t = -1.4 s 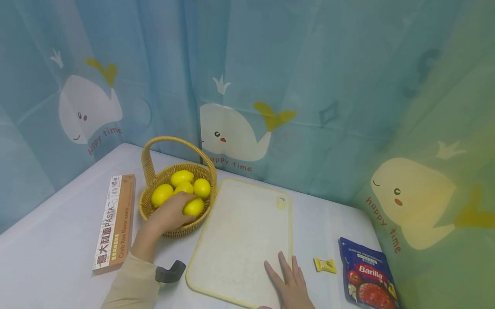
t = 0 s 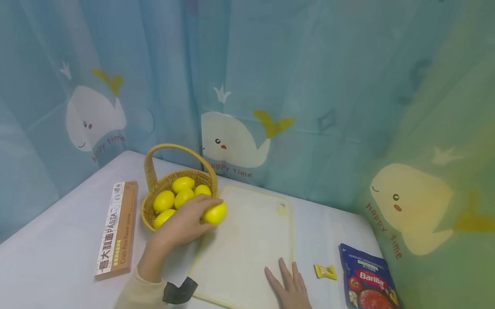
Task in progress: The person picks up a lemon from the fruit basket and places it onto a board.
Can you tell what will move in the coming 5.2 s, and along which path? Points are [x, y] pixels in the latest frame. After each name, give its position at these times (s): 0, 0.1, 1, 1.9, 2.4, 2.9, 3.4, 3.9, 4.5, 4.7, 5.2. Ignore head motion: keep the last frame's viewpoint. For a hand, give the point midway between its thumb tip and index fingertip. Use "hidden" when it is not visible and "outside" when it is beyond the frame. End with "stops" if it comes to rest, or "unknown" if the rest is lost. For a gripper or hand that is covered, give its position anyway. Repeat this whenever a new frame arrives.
yellow lemon: [215, 213] [221, 212] [241, 203] [238, 205] [239, 204] [243, 206] [258, 222] stops
left hand: [229, 213] [235, 212] [250, 205] [247, 207] [247, 207] [252, 206] [256, 207] [256, 204] [260, 202] [255, 201] [218, 190]

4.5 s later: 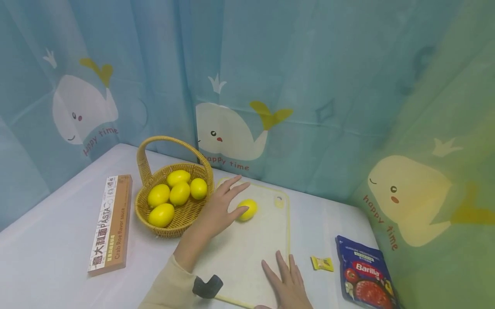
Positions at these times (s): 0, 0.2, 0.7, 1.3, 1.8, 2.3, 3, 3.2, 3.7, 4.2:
yellow lemon: [179, 193] [179, 193] [179, 193] [179, 193] [179, 193] [179, 193] [183, 197] [184, 200] [186, 203] [187, 203]
left hand: [257, 196] [252, 196] [214, 185] [194, 181] [198, 186] [199, 188] [199, 193] [198, 197] [200, 200] [200, 201]

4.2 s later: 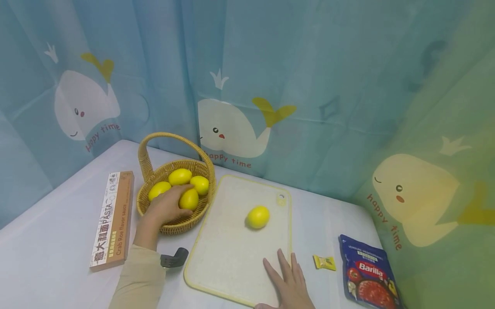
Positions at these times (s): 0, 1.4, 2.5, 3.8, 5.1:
yellow lemon: [189, 201] [190, 193] [191, 190] [192, 187] [212, 201]
left hand: [202, 198] [202, 192] [203, 188] [202, 186] [225, 203]

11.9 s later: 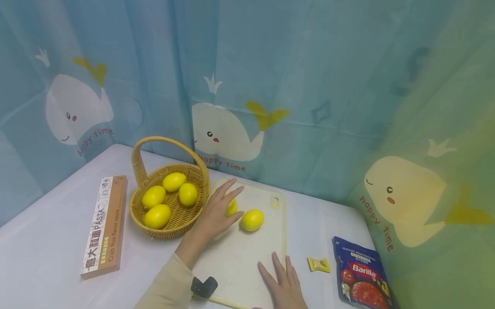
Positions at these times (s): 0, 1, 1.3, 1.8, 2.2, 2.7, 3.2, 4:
left hand: [252, 200] [239, 195] [215, 186] [193, 174] [183, 164] [191, 170] [195, 173] [199, 178]

